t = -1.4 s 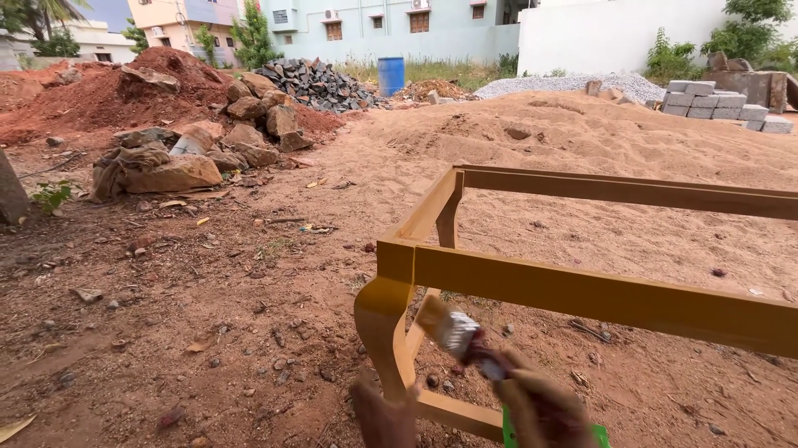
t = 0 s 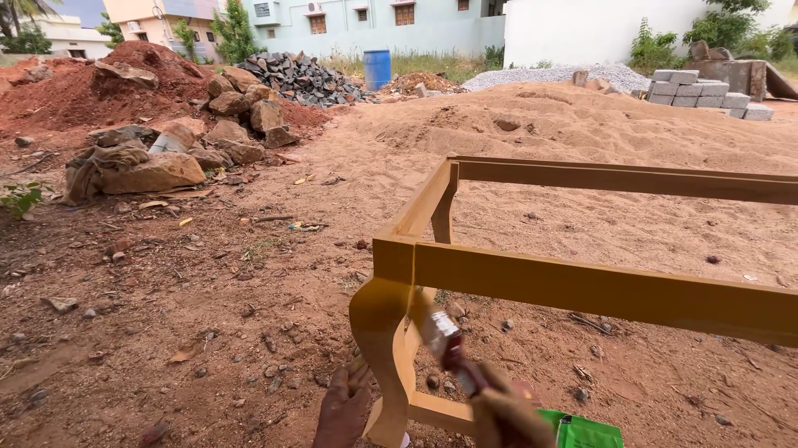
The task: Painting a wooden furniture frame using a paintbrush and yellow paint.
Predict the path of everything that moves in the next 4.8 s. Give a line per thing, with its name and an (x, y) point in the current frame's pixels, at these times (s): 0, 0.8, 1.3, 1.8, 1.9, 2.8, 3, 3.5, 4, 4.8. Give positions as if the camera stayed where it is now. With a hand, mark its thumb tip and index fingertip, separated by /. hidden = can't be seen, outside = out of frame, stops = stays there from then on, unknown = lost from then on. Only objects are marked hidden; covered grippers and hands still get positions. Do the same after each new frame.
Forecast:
paintbrush with dark red handle: (449, 346) (457, 342) (467, 362) (491, 398) (480, 396) (462, 318) (463, 349) (463, 387) (435, 329) (448, 409)
left hand: (365, 393)/(361, 359) (361, 396)/(359, 365) (364, 398)/(361, 366) (368, 396)/(361, 366) (370, 396)/(361, 367) (365, 399)/(360, 365) (364, 396)/(359, 364) (362, 393)/(351, 361) (358, 395)/(352, 362) (352, 405)/(348, 365)
right hand: (470, 401)/(470, 392) (480, 378)/(482, 373) (484, 407)/(485, 404) (524, 400)/(528, 395) (507, 392)/(511, 387) (506, 325)/(504, 322) (507, 365)/(499, 369) (485, 381)/(490, 376) (483, 332)/(483, 325) (480, 412)/(488, 407)

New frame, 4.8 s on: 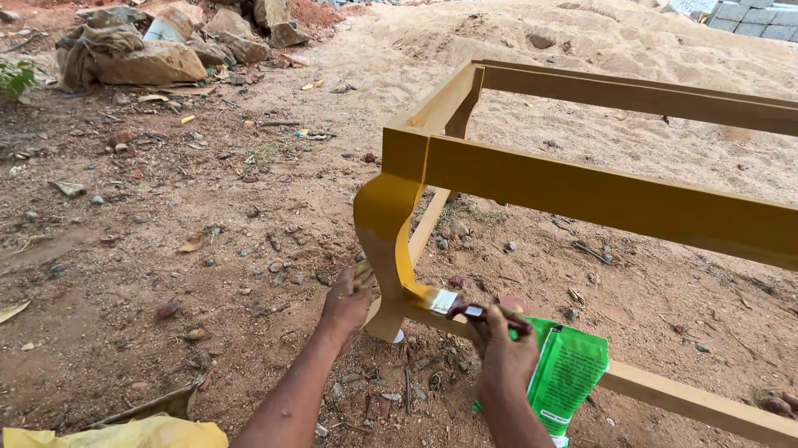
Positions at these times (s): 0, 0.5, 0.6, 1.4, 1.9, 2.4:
paintbrush with dark red handle: (461, 307) (462, 228) (481, 222) (493, 252) (482, 242) (464, 277)
right hand: (493, 311)/(500, 309) (512, 240)/(515, 239) (532, 241)/(536, 241) (530, 285)/(517, 284) (522, 271)/(510, 276) (510, 294)/(506, 302)

